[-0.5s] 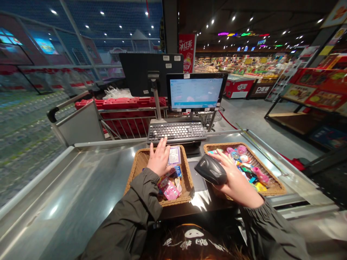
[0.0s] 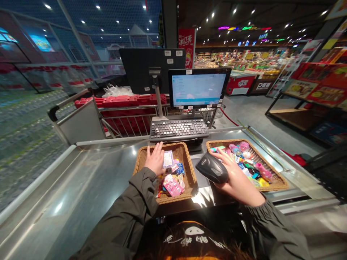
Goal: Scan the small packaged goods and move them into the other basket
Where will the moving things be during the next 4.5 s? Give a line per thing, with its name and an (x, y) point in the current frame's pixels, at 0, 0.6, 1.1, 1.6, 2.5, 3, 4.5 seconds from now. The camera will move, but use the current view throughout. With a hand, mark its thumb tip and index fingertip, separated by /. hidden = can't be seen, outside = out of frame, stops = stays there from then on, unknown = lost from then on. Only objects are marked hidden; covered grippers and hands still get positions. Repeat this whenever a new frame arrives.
black barcode scanner: (211, 168) (204, 171) (209, 172) (236, 172) (289, 172) (284, 166) (254, 163)
flat purple and white packet: (168, 159) (157, 166) (160, 166) (160, 166) (160, 166) (160, 166) hidden
left hand: (164, 168)/(165, 153) (156, 174)/(155, 160) (157, 169)/(157, 164) (181, 164)/(183, 155) (224, 158)/(223, 150) (226, 150)/(225, 149) (206, 142)/(208, 139)
right hand: (217, 177)/(209, 162) (209, 179)/(200, 164) (213, 182)/(205, 166) (238, 182)/(234, 161) (288, 183)/(290, 161) (283, 174)/(283, 156) (258, 173)/(252, 154)

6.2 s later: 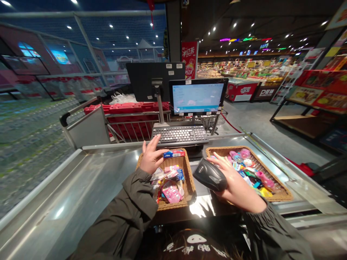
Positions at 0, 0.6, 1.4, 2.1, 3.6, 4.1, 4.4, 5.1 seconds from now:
black barcode scanner: (210, 175) (207, 175) (200, 176) (232, 180) (283, 173) (278, 172) (270, 170) (225, 170)
blue and red candy stick: (173, 154) (168, 160) (170, 167) hidden (163, 168) stops
long pink candy tube: hidden hidden hidden hidden hidden (245, 149) (245, 145) (208, 149)
left hand: (164, 155)/(168, 152) (161, 162)/(164, 159) (164, 168)/(165, 166) (179, 170)/(180, 162) (230, 163)/(227, 160) (227, 153)/(229, 152) (224, 149)/(224, 146) (193, 152)/(195, 149)
right hand: (216, 184)/(205, 170) (212, 184)/(203, 168) (202, 184)/(196, 171) (234, 190)/(227, 172) (281, 182)/(279, 164) (277, 181)/(276, 162) (271, 179)/(268, 160) (231, 177)/(222, 162)

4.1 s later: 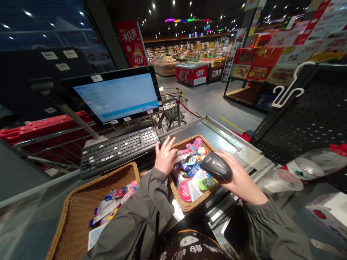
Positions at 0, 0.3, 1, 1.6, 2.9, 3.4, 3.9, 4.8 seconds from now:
black barcode scanner: (216, 167) (208, 169) (156, 197) (141, 211) (116, 230) (115, 232) (139, 216) (205, 168)
long pink candy tube: (184, 152) (178, 152) (139, 170) (124, 180) (96, 220) (100, 222) stops
left hand: (176, 156)/(177, 154) (165, 158)/(166, 153) (120, 182)/(122, 176) (98, 197)/(103, 190) (87, 232)/(88, 230) (96, 243)/(92, 232) (115, 224)/(112, 214) (177, 163)/(178, 164)
right hand: (217, 176)/(213, 157) (210, 179)/(204, 159) (165, 203)/(151, 188) (150, 217)/(135, 201) (123, 239)/(110, 223) (120, 242)/(108, 224) (146, 225)/(134, 207) (207, 179)/(202, 161)

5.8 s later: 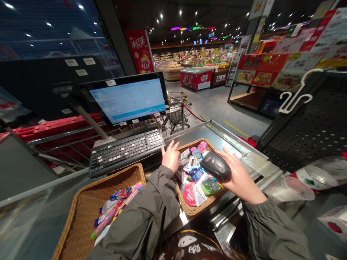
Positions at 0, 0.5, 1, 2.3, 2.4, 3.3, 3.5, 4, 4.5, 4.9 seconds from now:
black barcode scanner: (215, 167) (191, 177) (170, 188) (145, 200) (144, 202) (130, 212) (139, 205) (188, 186) (229, 175) (241, 172)
slim white candy stick with blue end: (184, 155) (167, 161) (145, 171) (110, 196) (104, 199) (86, 241) hidden hidden hidden hidden
left hand: (179, 156)/(180, 160) (149, 162)/(153, 163) (124, 172)/(131, 172) (85, 201)/(94, 198) (80, 205)/(88, 203) (82, 251)/(83, 251) (85, 250)/(87, 243) (134, 215)/(138, 204) (195, 183)/(194, 175) (215, 172)/(208, 165)
right hand: (216, 175)/(212, 159) (194, 186)/(187, 170) (177, 196)/(166, 181) (154, 210)/(140, 195) (152, 212)/(139, 197) (138, 224)/(127, 210) (144, 218)/(136, 204) (190, 197)/(186, 178) (228, 185)/(229, 165) (240, 181)/(242, 162)

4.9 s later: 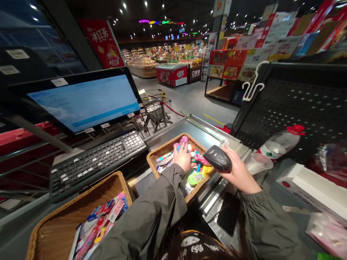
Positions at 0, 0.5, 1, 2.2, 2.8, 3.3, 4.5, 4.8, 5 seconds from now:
black barcode scanner: (218, 159) (217, 158) (208, 160) (135, 204) (132, 211) (131, 211) (134, 213) (144, 201) (159, 189)
green gum pack: (186, 158) (193, 155) (173, 154) (109, 184) (110, 186) (108, 188) (120, 193) (112, 198) (106, 202)
left hand: (197, 163)/(191, 158) (188, 159)/(189, 153) (162, 161)/(162, 156) (78, 214)/(74, 205) (75, 219)/(71, 210) (75, 222)/(71, 214) (95, 211)/(101, 206) (114, 200)/(114, 192) (126, 192)/(124, 181)
right hand: (218, 167)/(218, 149) (217, 166)/(217, 149) (209, 169)/(206, 150) (144, 209)/(131, 197) (143, 216)/(128, 203) (141, 218)/(126, 204) (145, 218)/(128, 202) (153, 208)/(140, 193) (164, 197)/(154, 182)

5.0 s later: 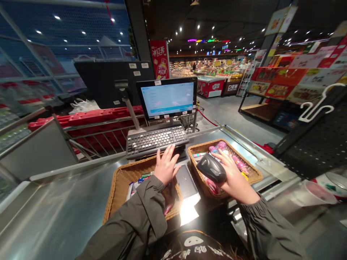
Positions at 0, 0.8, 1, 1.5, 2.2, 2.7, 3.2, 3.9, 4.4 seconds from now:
black barcode scanner: (211, 168) (257, 169) (259, 169) (258, 165) (258, 165) (254, 164) (234, 165) (198, 170) (187, 177)
small pink candy container: (221, 145) (221, 145) (221, 145) (222, 144) (221, 142) (221, 140) (197, 147) (165, 160) (155, 163)
left hand: (180, 165)/(179, 157) (222, 153)/(220, 145) (223, 153)/(222, 145) (223, 149)/(222, 144) (221, 144)/(220, 142) (221, 142)/(220, 137) (195, 151)/(194, 146) (160, 166)/(160, 159) (148, 171)/(149, 164)
right hand: (215, 176)/(208, 162) (258, 178)/(254, 159) (261, 177)/(257, 160) (259, 171)/(256, 156) (258, 172)/(255, 156) (253, 170)/(252, 153) (239, 173)/(231, 157) (205, 176)/(194, 164) (194, 184)/(182, 171)

